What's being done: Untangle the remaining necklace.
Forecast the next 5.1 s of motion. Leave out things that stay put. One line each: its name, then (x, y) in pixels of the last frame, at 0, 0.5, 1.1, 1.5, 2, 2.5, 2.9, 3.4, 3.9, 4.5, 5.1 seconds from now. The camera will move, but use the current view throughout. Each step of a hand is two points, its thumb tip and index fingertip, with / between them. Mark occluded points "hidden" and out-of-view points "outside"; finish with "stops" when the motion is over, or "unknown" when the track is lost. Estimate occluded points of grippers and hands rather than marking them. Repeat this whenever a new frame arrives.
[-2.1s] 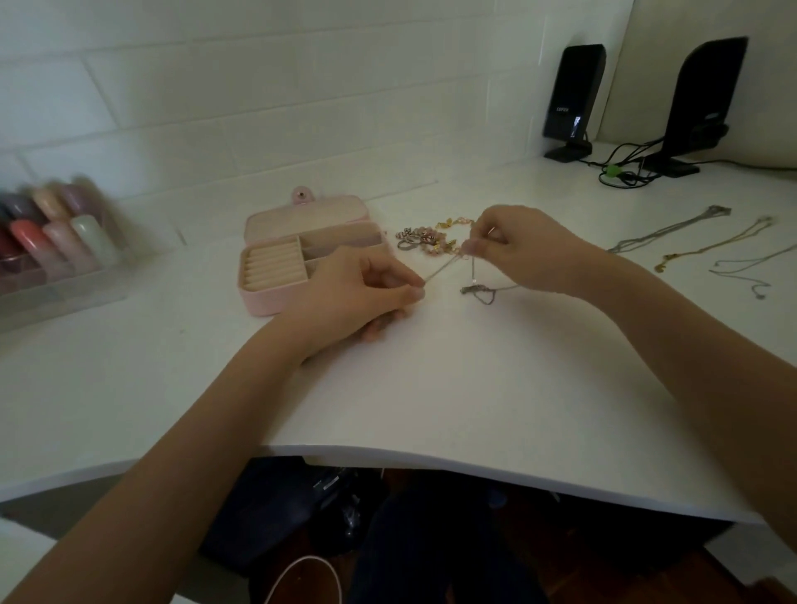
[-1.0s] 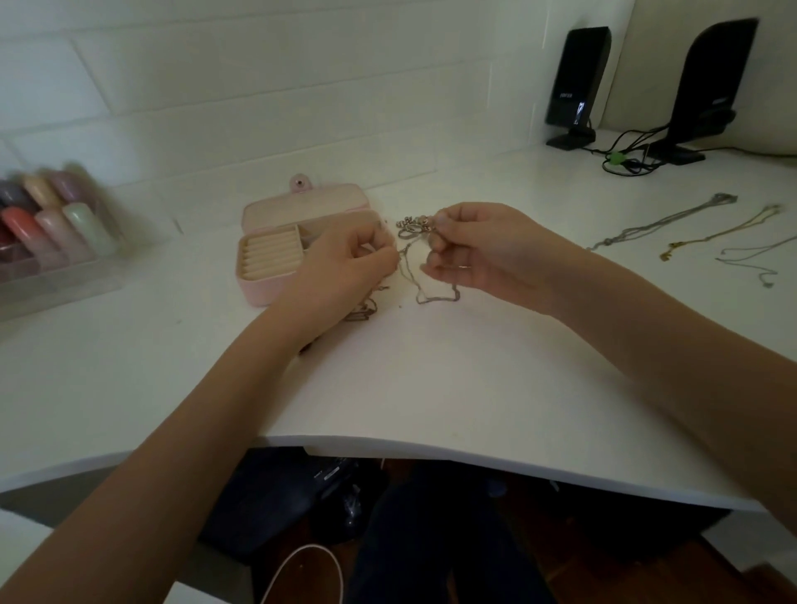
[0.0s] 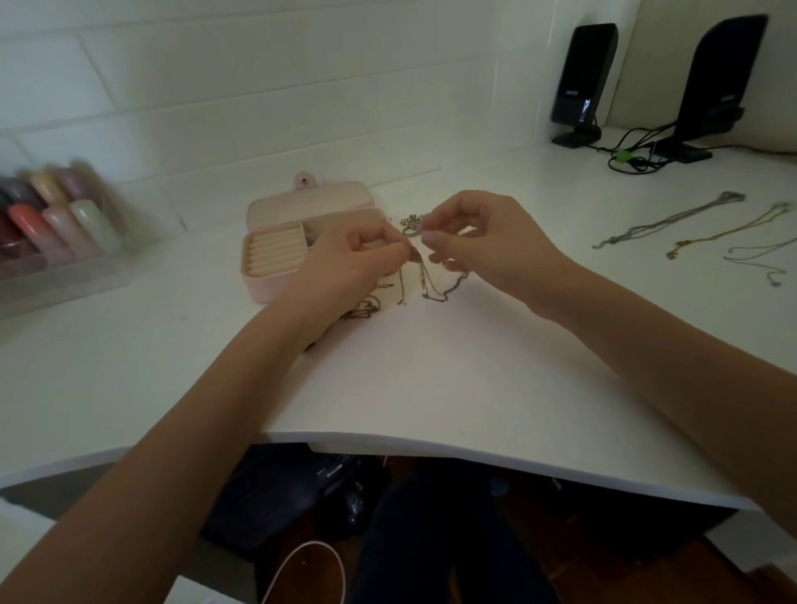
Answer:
thin silver chain necklace: (427, 276) (422, 281) (424, 277) (426, 281) (416, 262) (412, 254) (421, 255) (424, 264) (421, 255) (410, 251) (454, 263)
tangled necklace with dark pendant: (364, 308) (370, 310) (368, 306) (367, 303) (369, 304) (368, 304) (368, 306) (371, 306) (357, 315) (351, 315) (344, 314)
left hand: (413, 250)/(417, 255) (413, 260)/(409, 271) (431, 265)/(415, 278) (420, 226)/(438, 253) (418, 235)/(420, 249) (414, 220)/(416, 240) (418, 240)/(412, 251) (408, 236)/(409, 255) (416, 243)/(404, 256) (389, 249)/(391, 244) (367, 276)/(394, 258)
right hand: (421, 236)/(419, 231) (417, 259)/(418, 260) (462, 207)/(471, 213) (435, 213)/(430, 231) (408, 239)/(420, 242) (413, 243)/(416, 264) (416, 240)/(415, 248) (415, 263)/(430, 272) (421, 248)/(433, 250) (435, 239)/(453, 250) (453, 183)/(473, 218)

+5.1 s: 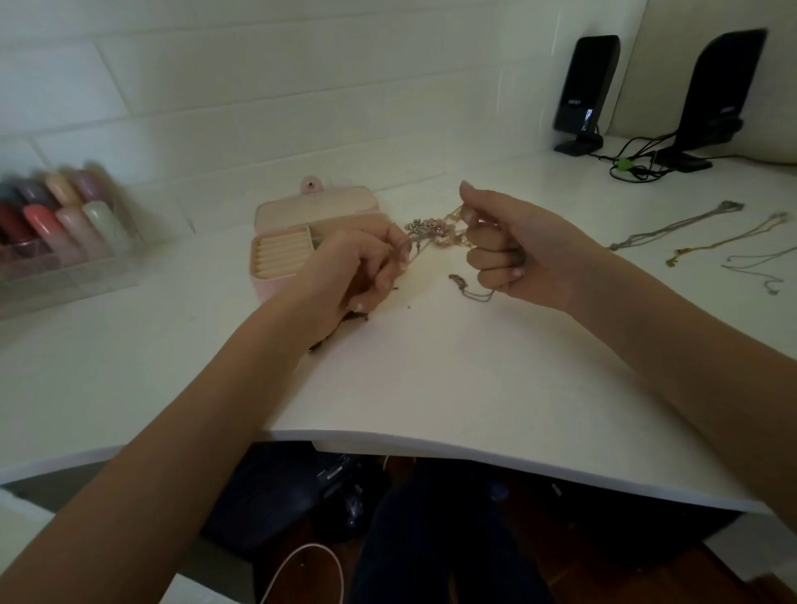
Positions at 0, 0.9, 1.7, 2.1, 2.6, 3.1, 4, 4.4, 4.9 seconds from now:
thin silver chain necklace: (458, 268) (460, 272) (421, 259) (426, 263) (430, 286) (398, 282) (425, 264) (427, 271) (456, 258)
left hand: (373, 279)/(399, 262) (419, 243)/(423, 257) (362, 216)/(367, 235) (341, 214)/(354, 231) (369, 205)/(380, 203) (390, 205)/(407, 211) (398, 217)/(414, 225) (411, 224)/(418, 247) (413, 246)/(423, 261)
right hand: (457, 190)/(477, 224) (449, 196)/(440, 224) (433, 244)/(429, 267) (450, 300)/(457, 308) (429, 260)/(434, 273) (400, 268)/(401, 264) (438, 225)/(457, 231) (442, 220)/(423, 219) (480, 198)/(451, 158)

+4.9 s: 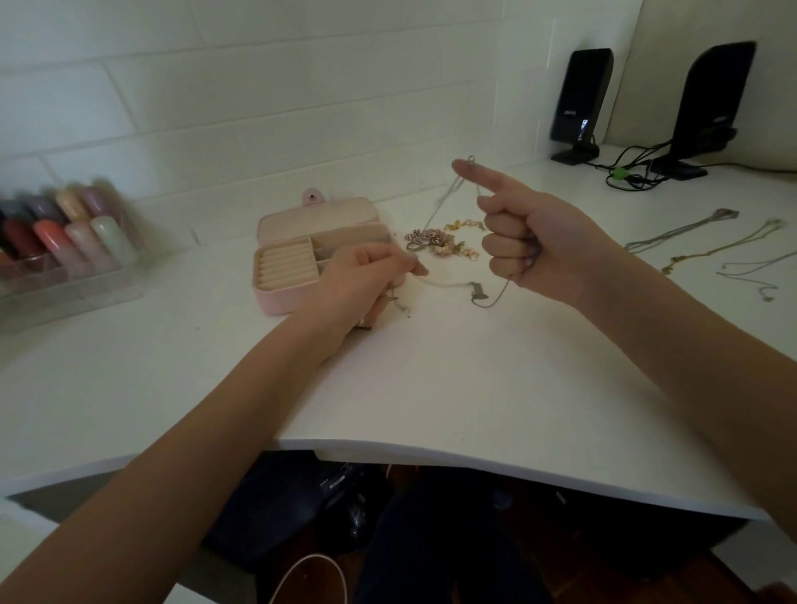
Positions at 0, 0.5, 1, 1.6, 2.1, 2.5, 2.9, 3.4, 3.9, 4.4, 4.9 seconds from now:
thin silver chain necklace: (455, 268) (449, 295) (403, 273) (503, 213) (484, 278) (480, 272) (475, 282) (486, 254) (452, 258) (495, 181) (463, 228)
left hand: (412, 257)/(422, 272) (391, 239)/(420, 224) (400, 236)/(431, 201) (382, 244)/(381, 207) (473, 268)/(465, 243) (480, 283)/(462, 265) (481, 278)/(480, 271) (403, 228)/(416, 255) (443, 161)/(447, 197) (370, 34)/(401, 63) (464, 91)/(495, 74)
right hand: (477, 210)/(448, 171) (497, 214)/(478, 221) (397, 284)/(403, 296) (510, 169)/(519, 189) (451, 201)/(460, 231) (452, 183)/(457, 220) (453, 180)/(454, 217) (512, 198)/(521, 186) (440, 213)/(415, 228) (474, 216)/(489, 256) (486, 190)/(454, 210)

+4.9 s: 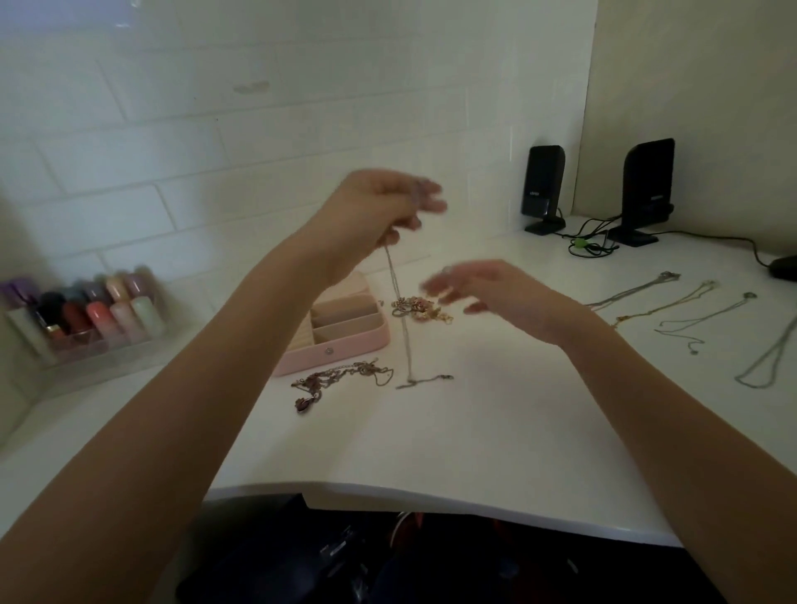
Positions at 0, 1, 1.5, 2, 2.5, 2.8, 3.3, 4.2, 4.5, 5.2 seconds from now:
thin silver chain necklace: (401, 311) (500, 307) (472, 355) (418, 382) stops
tangled necklace with dark pendant: (334, 376) (334, 376) (334, 376) (347, 372) (345, 366) (327, 344) (314, 373) (329, 377) (326, 370) (333, 347)
left hand: (415, 205)/(436, 194) (445, 344)/(461, 350) (423, 387)/(432, 385) (340, 371)/(361, 355) (348, 368)/(355, 368) (340, 344)/(330, 357) (296, 319)/(297, 326) (367, 353)/(363, 339) (348, 343)/(349, 340) (346, 342)/(346, 354)
right hand: (441, 272)/(420, 286) (549, 258)/(538, 245) (530, 297)/(519, 296) (485, 274)/(473, 274) (363, 368)/(366, 366) (365, 332)/(368, 338) (375, 315)/(372, 332) (357, 341)/(369, 330) (368, 357)/(361, 336) (381, 313)/(381, 315)

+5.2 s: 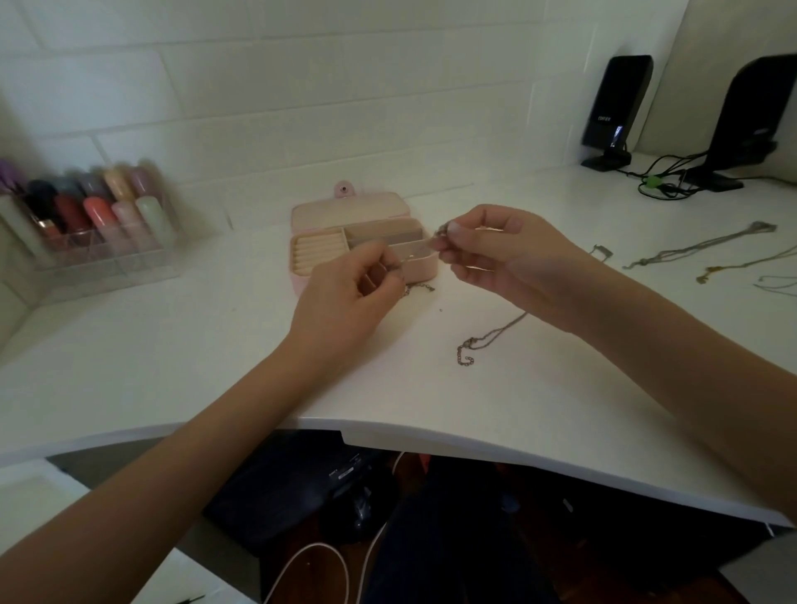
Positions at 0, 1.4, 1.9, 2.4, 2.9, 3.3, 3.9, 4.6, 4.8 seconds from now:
tangled necklace with dark pendant: (415, 264) (431, 261) (460, 289) (455, 290) (449, 279) (458, 278) (441, 277) (470, 268) (471, 280)
left hand: (402, 267)/(400, 281) (411, 267)/(420, 262) (458, 239)/(461, 239) (437, 244)/(446, 250) (434, 238)/(438, 250) (461, 253)/(458, 255) (398, 212)/(413, 233) (465, 256)/(440, 266) (468, 274)/(425, 270)
right hand: (448, 234)/(449, 237) (503, 185)/(503, 188) (457, 221)/(458, 224) (467, 217)/(469, 223) (465, 208)/(469, 215) (467, 203)/(467, 209) (449, 221)/(451, 231) (479, 194)/(474, 199) (478, 228)/(479, 228)

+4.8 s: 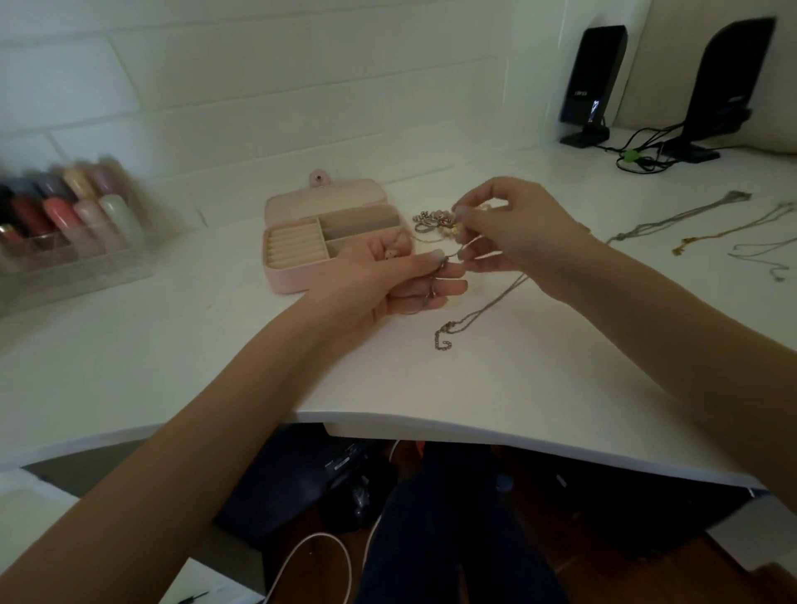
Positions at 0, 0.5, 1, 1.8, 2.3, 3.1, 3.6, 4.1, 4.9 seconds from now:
tangled necklace with dark pendant: (443, 264) (419, 271) (425, 274) (427, 269) (421, 270) (423, 283) (420, 280) (410, 281) (408, 282)
left hand: (442, 258)/(396, 256) (418, 252)/(390, 249) (426, 268)/(393, 250) (420, 275)/(392, 254) (417, 261)/(377, 250) (417, 279)/(392, 261) (415, 274)/(394, 261) (417, 264)/(411, 240) (419, 258)/(405, 227)
right hand: (452, 210)/(452, 210) (425, 254)/(419, 256) (434, 257)/(433, 260) (433, 263)/(431, 260) (428, 259)/(430, 261) (427, 269)/(424, 273) (425, 263)/(425, 266) (416, 250)/(418, 256) (407, 248)/(414, 261)

